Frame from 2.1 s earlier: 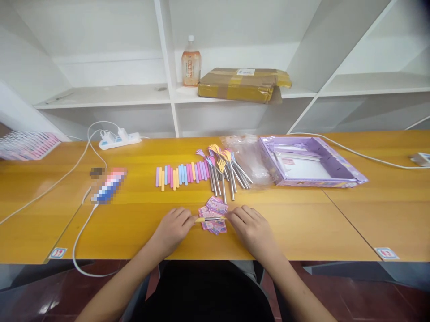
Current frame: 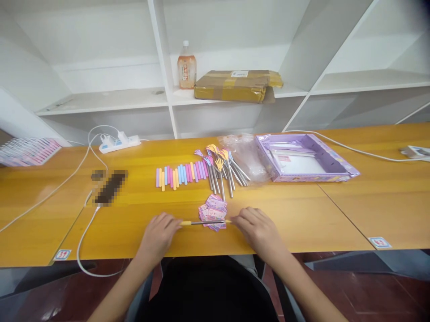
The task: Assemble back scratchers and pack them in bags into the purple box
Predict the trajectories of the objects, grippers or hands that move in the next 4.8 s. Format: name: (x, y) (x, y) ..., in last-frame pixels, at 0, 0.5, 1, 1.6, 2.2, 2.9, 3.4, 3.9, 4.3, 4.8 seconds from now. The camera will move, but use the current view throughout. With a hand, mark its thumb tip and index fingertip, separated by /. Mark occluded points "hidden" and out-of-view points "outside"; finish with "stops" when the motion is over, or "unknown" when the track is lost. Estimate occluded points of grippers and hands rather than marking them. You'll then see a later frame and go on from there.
yellow telescopic back scratcher: (207, 223) (224, 220) (212, 219) (220, 202) (189, 176) (196, 180) (207, 185) (211, 184) (208, 191) (202, 192)
clear plastic bag: hidden hidden hidden hidden (249, 159) (218, 156) (194, 166) (154, 168) (158, 169) (163, 167)
left hand: (175, 223)/(176, 220) (134, 224)/(137, 220) (185, 224)/(191, 218) (211, 212)/(211, 223) (188, 183)/(191, 186) (198, 192)/(201, 190) (206, 203)/(203, 208) (175, 174)/(177, 177) (177, 175)/(177, 180) (182, 178)/(182, 180)
right hand: (242, 218)/(239, 220) (311, 220)/(309, 216) (242, 217)/(236, 216) (238, 186)/(237, 183) (252, 165)/(261, 162) (223, 171)/(224, 172) (200, 192)/(201, 192) (211, 188)/(218, 197) (209, 193)/(214, 199) (205, 195)/(205, 194)

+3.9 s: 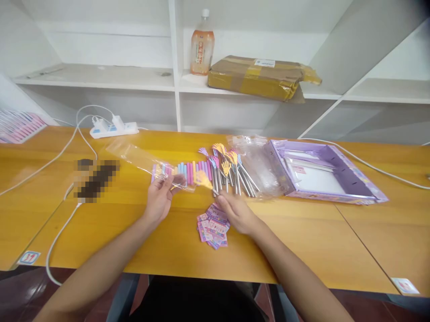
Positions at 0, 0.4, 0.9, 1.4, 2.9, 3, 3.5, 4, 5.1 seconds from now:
yellow telescopic back scratcher: (216, 192) (211, 198) (203, 198) (188, 185) (184, 184) (185, 184) (194, 196) (185, 231) (190, 259)
clear plastic bag: (149, 165) (154, 167) (161, 165) (154, 166) (177, 178) (179, 178) (190, 192) (186, 235) (190, 260)
left hand: (174, 176)/(176, 178) (176, 176)/(175, 181) (183, 182)/(182, 183) (176, 176)/(176, 179) (200, 202)/(199, 203) (204, 212)/(202, 207) (203, 209)/(201, 209) (183, 182)/(184, 189) (193, 193)/(193, 202)
right hand: (216, 197)/(223, 208) (211, 201)/(217, 209) (207, 203)/(206, 201) (214, 206)/(214, 199) (206, 215)/(206, 214) (205, 215)/(207, 214) (206, 218)/(207, 210) (202, 241)/(206, 239) (219, 216)/(222, 210)

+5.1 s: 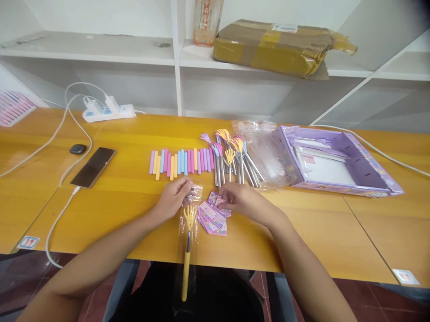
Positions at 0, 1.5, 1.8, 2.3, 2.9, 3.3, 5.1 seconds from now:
yellow telescopic back scratcher: (188, 248) (192, 256) (193, 257) (194, 255) (195, 255) (194, 255) (299, 157)
clear plastic bag: (188, 250) (193, 253) (194, 253) (195, 251) (196, 252) (195, 251) (299, 155)
pink and purple label card: (216, 199) (209, 198) (211, 196) (213, 196) (213, 199) (211, 196) (292, 127)
left hand: (193, 182)/(192, 191) (209, 204)/(204, 208) (209, 208)/(210, 181) (209, 212)/(217, 189) (208, 212)/(214, 186) (207, 203)/(208, 191) (187, 181)/(193, 184)
right hand: (220, 205)/(223, 200) (212, 193)/(210, 184) (216, 187)/(216, 191) (217, 185)/(217, 189) (218, 184)/(217, 190) (208, 200)/(208, 201) (304, 147)/(308, 146)

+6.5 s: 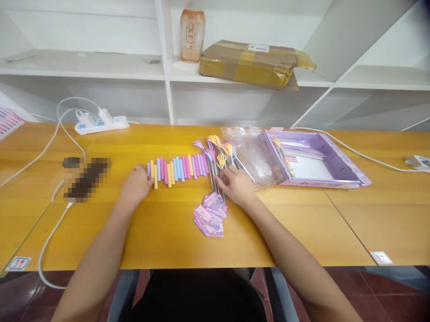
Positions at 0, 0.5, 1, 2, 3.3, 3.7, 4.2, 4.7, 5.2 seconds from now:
purple handle sleeve: (148, 170) (150, 172) (150, 171) (150, 170) (147, 169) (160, 167) (194, 195) stops
purple-claw telescopic back scratcher: (208, 160) (208, 160) (208, 160) (211, 158) (230, 149) (253, 135) (251, 175) (239, 183) (240, 184)
pink-claw metal back scratcher: (212, 173) (212, 173) (212, 173) (212, 173) (210, 180) (206, 183) stops
left hand: (148, 177)/(144, 171) (150, 179)/(147, 180) (150, 176)/(146, 177) (149, 176)/(147, 177) (150, 175)/(145, 172) (163, 177)/(160, 168) (186, 199)/(190, 198) (192, 197)/(193, 199) (193, 197)/(194, 197)
right hand: (217, 176)/(222, 180) (217, 175)/(221, 181) (219, 173)/(221, 178) (223, 171)/(223, 171) (234, 163)/(237, 161) (248, 161)/(251, 161) (229, 170)/(218, 184) (220, 182)/(216, 187) (216, 185)/(217, 191)

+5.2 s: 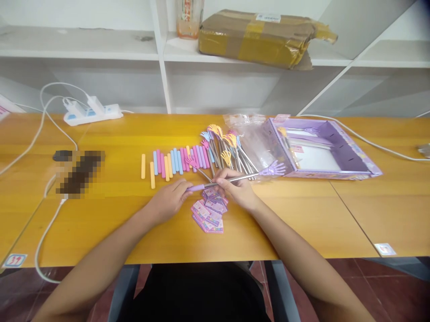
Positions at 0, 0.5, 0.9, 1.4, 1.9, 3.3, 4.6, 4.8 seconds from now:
purple handle sleeve: (194, 189) (197, 191) (197, 192) (199, 197) (201, 199) (185, 180) (117, 200) (119, 205)
purple-claw telescopic back scratcher: (243, 177) (238, 181) (231, 183) (223, 189) (221, 193) (209, 172) (230, 196) (226, 199)
left hand: (191, 191)/(193, 191) (193, 194)/(195, 193) (194, 195)/(195, 194) (198, 199)/(197, 200) (195, 203)/(199, 201) (188, 185)/(187, 180) (112, 202)/(125, 198) (120, 207)/(126, 200)
right hand: (216, 179)/(217, 185) (256, 160)/(230, 171) (244, 162)/(218, 171) (234, 169)/(207, 165) (230, 175)/(203, 167) (217, 171)/(235, 134) (322, 192)/(328, 197) (322, 196)/(318, 196)

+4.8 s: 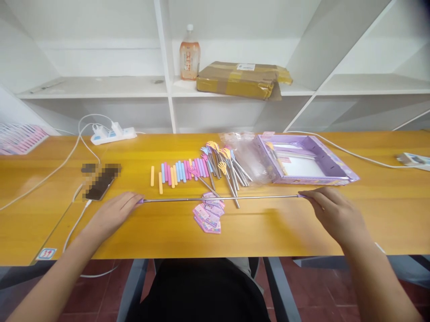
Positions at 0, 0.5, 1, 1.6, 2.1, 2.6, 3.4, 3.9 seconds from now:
purple handle sleeve: (138, 202) (184, 206) (189, 207) (135, 201) (148, 205) (194, 208) (135, 204) (160, 204)
purple-claw telescopic back scratcher: (222, 199) (209, 202) (207, 206) (217, 200) (223, 201) (212, 209) (213, 206) (216, 201)
left hand: (137, 205)/(141, 201) (178, 211)/(185, 206) (190, 212)/(193, 205) (133, 204)/(138, 198) (146, 208)/(152, 204) (186, 210)/(191, 207) (132, 205)/(135, 202) (157, 208)/(165, 203)
right hand: (305, 196)/(301, 196) (238, 202)/(231, 202) (214, 206)/(213, 206) (299, 200)/(297, 199) (288, 199)/(285, 200) (226, 211)/(224, 214) (289, 207)/(289, 207) (262, 205)/(260, 206)

